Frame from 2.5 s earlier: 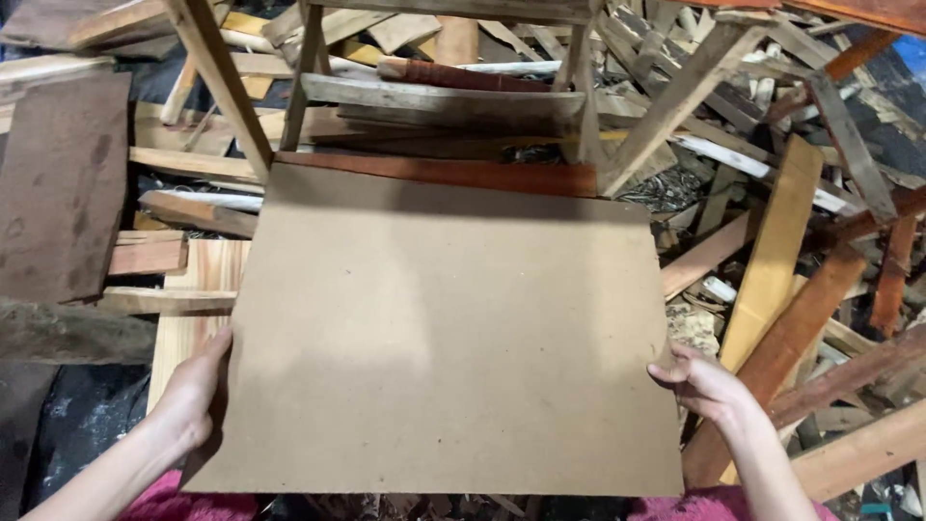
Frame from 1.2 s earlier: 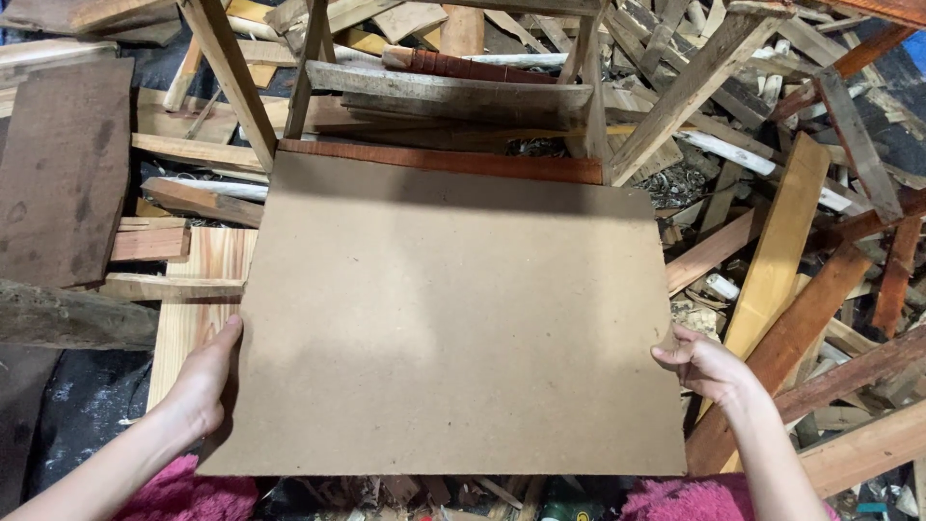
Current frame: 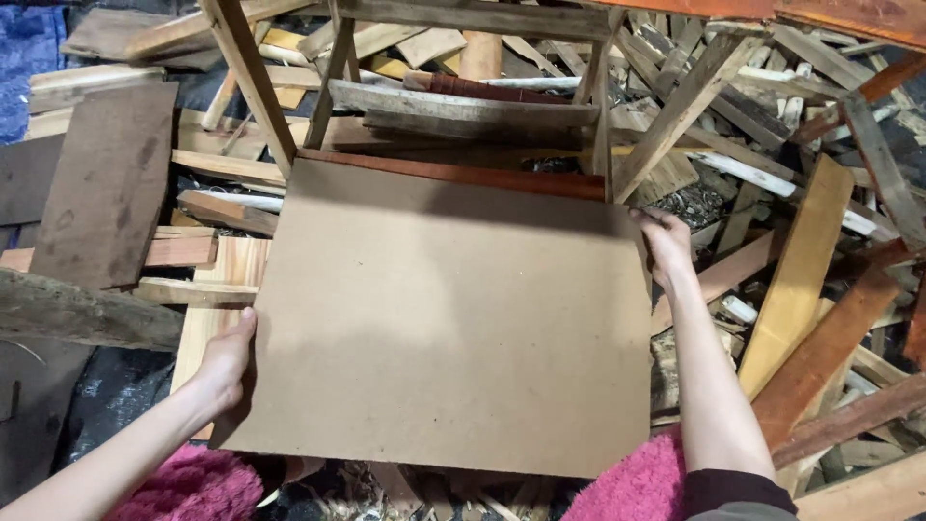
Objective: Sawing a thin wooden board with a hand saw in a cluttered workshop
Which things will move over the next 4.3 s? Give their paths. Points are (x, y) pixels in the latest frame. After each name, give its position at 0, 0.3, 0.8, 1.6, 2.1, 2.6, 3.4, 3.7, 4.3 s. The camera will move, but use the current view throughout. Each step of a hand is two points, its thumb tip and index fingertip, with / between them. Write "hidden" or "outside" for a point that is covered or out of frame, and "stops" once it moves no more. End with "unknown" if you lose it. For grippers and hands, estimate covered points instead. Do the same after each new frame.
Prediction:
thin brown fiberboard sheet: (449, 316) (448, 315) (453, 314) (489, 342) (497, 414) (499, 427) (500, 421) (489, 421) (492, 423)
left hand: (245, 308)/(245, 323) (247, 307)/(238, 324) (255, 311)/(254, 332) (308, 406)/(282, 388) (621, 317)/(604, 309) (690, 352)/(648, 359) (676, 337)/(648, 347) (669, 330)/(640, 344) (650, 336)/(636, 330)
right hand: (631, 210)/(640, 209) (621, 211)/(632, 211) (630, 213)/(639, 213) (664, 217)/(675, 226) (636, 302)/(662, 306) (704, 354)/(700, 337) (693, 343)/(693, 335) (679, 331)/(680, 327) (685, 305)/(671, 318)

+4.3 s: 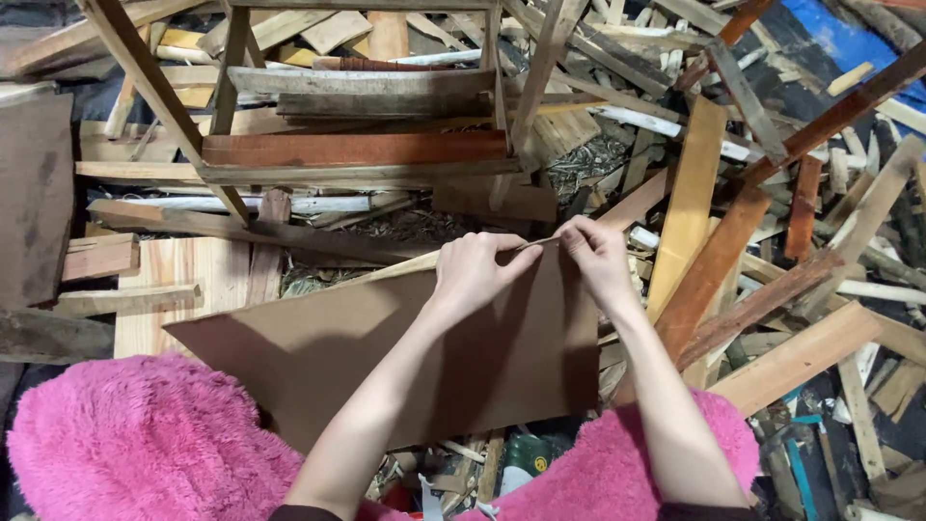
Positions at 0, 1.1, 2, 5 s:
thin brown fiberboard sheet: (412, 355) (443, 341) (376, 251) (248, 280)
hand saw with green cord loop: (569, 227) (569, 227) hidden (519, 327)
left hand: (531, 253)/(526, 255) (519, 253)/(513, 254) (376, 105)/(363, 115) (416, 172)/(420, 159)
right hand: (561, 226)/(554, 241) (621, 207)/(634, 185) (584, 270)/(583, 285) (564, 432)/(550, 431)

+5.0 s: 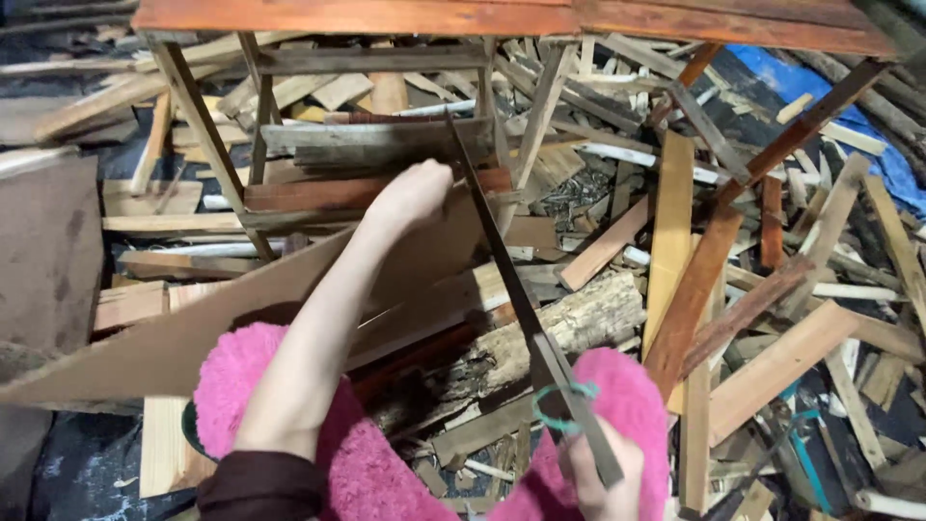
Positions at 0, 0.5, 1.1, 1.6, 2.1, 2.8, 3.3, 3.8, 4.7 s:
thin brown fiberboard sheet: (282, 304) (307, 273) (304, 277) (294, 273) (299, 278) (296, 275) stops
hand saw with green cord loop: (532, 326) (519, 332) (504, 340) (517, 317) (509, 327) (522, 320) (508, 317) (494, 313) (500, 319)
left hand: (430, 206)/(433, 196) (418, 208)/(413, 185) (427, 207)/(418, 192) (423, 202)/(414, 188) (428, 207)/(418, 192) (430, 206)/(415, 190) (411, 200)/(417, 191) (422, 205)/(421, 194) (425, 206)/(424, 198)

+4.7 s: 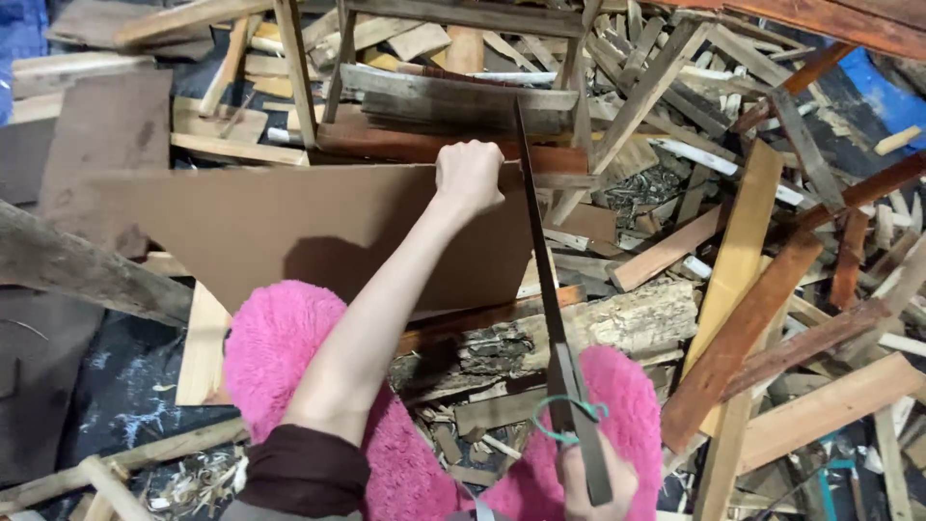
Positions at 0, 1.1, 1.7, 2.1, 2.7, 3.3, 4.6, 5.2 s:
hand saw with green cord loop: (554, 326) (561, 348) (571, 282) (558, 319) (555, 298) (551, 326) (543, 303) (556, 300)
left hand: (482, 187)/(482, 179) (473, 188)/(474, 174) (486, 192)/(487, 177) (486, 162)/(481, 170) (474, 170)/(478, 164) (469, 170)/(472, 152) (470, 180)/(474, 171) (466, 186)/(460, 174)
right hand: (574, 442)/(563, 445) (582, 462)/(580, 442) (603, 392)/(592, 393) (590, 438)/(573, 428) (576, 422)/(560, 421) (564, 435)/(555, 418) (554, 414)/(548, 425) (590, 410)/(576, 417)

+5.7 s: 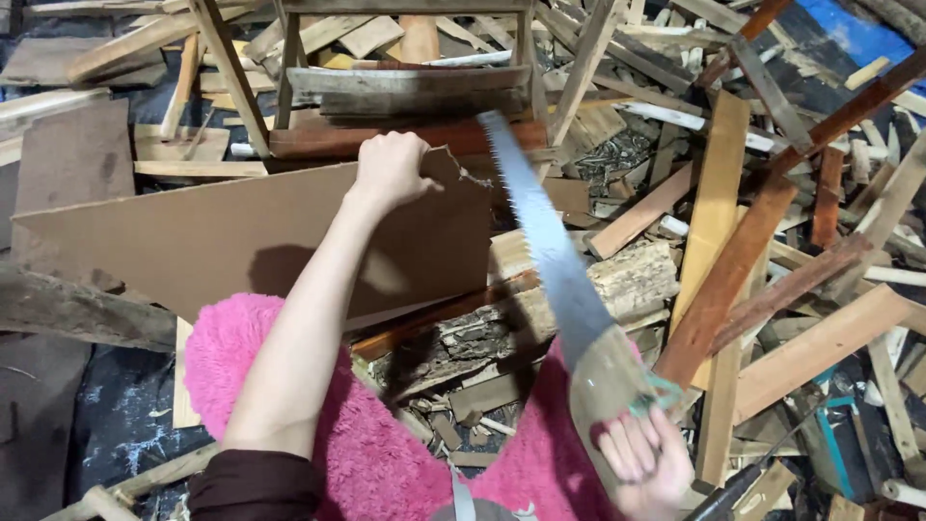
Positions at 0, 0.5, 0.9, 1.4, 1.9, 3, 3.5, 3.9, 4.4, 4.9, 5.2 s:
thin brown fiberboard sheet: (282, 243) (328, 263) (465, 289) (440, 290) (408, 288) stops
hand saw with green cord loop: (579, 311) (682, 356) (651, 356) (615, 385) (575, 359) (542, 350) (538, 351) (538, 350) (536, 349) (539, 350) (542, 354)
small pale yellow digital timer: hidden hidden hidden hidden hidden (233, 432) (316, 381) (326, 409) (317, 353) (287, 377) (186, 468)
left hand: (432, 192)/(417, 171) (371, 211)/(370, 191) (495, 220)/(491, 195) (534, 242)/(523, 219) (438, 256)/(427, 238) (254, 452)/(220, 449) (289, 397)/(332, 356) (324, 399)/(349, 399) (333, 388)/(323, 338) (291, 402)/(288, 370) (187, 473)/(186, 468)
right hand: (659, 415)/(664, 451) (729, 472)/(717, 495) (692, 472)/(679, 478) (642, 501)/(637, 484) (570, 423)/(576, 433) (526, 422)/(535, 419) (518, 423)/(526, 427) stops

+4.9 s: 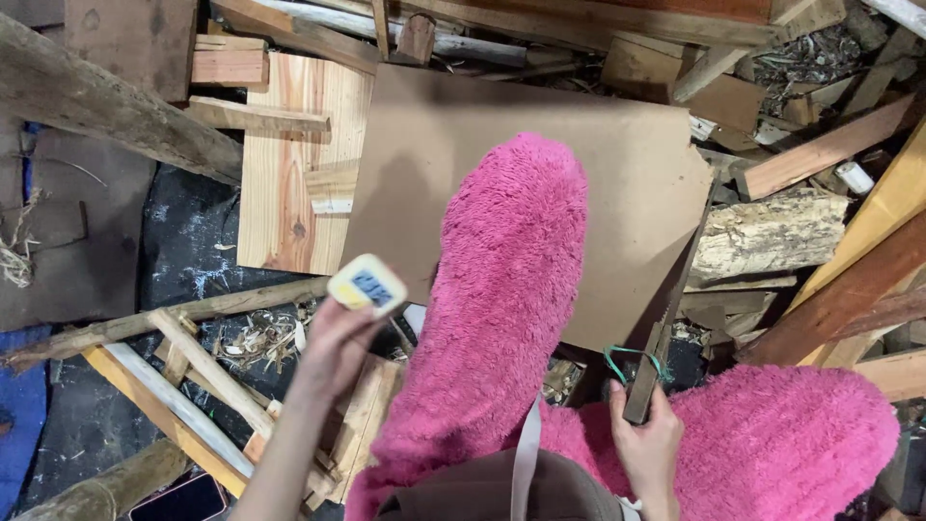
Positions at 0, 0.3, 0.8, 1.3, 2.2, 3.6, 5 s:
hand saw with green cord loop: (666, 316) (667, 320) (673, 322) (698, 335) (658, 311) (638, 311) (651, 280)
small pale yellow digital timer: (368, 288) (263, 330) (217, 240) (237, 237) stops
left hand: (369, 314)/(367, 272) (265, 332)/(265, 325) (218, 245)/(227, 244) (413, 103)/(436, 87) (637, 223)/(641, 181) (628, 220)/(634, 178) (632, 212)/(633, 172)
right hand: (615, 389)/(623, 388) (615, 389)/(622, 392) (617, 398)/(627, 396) (666, 439)/(653, 432) (644, 414)/(630, 408) (617, 383)/(607, 388) (632, 351)/(623, 359)

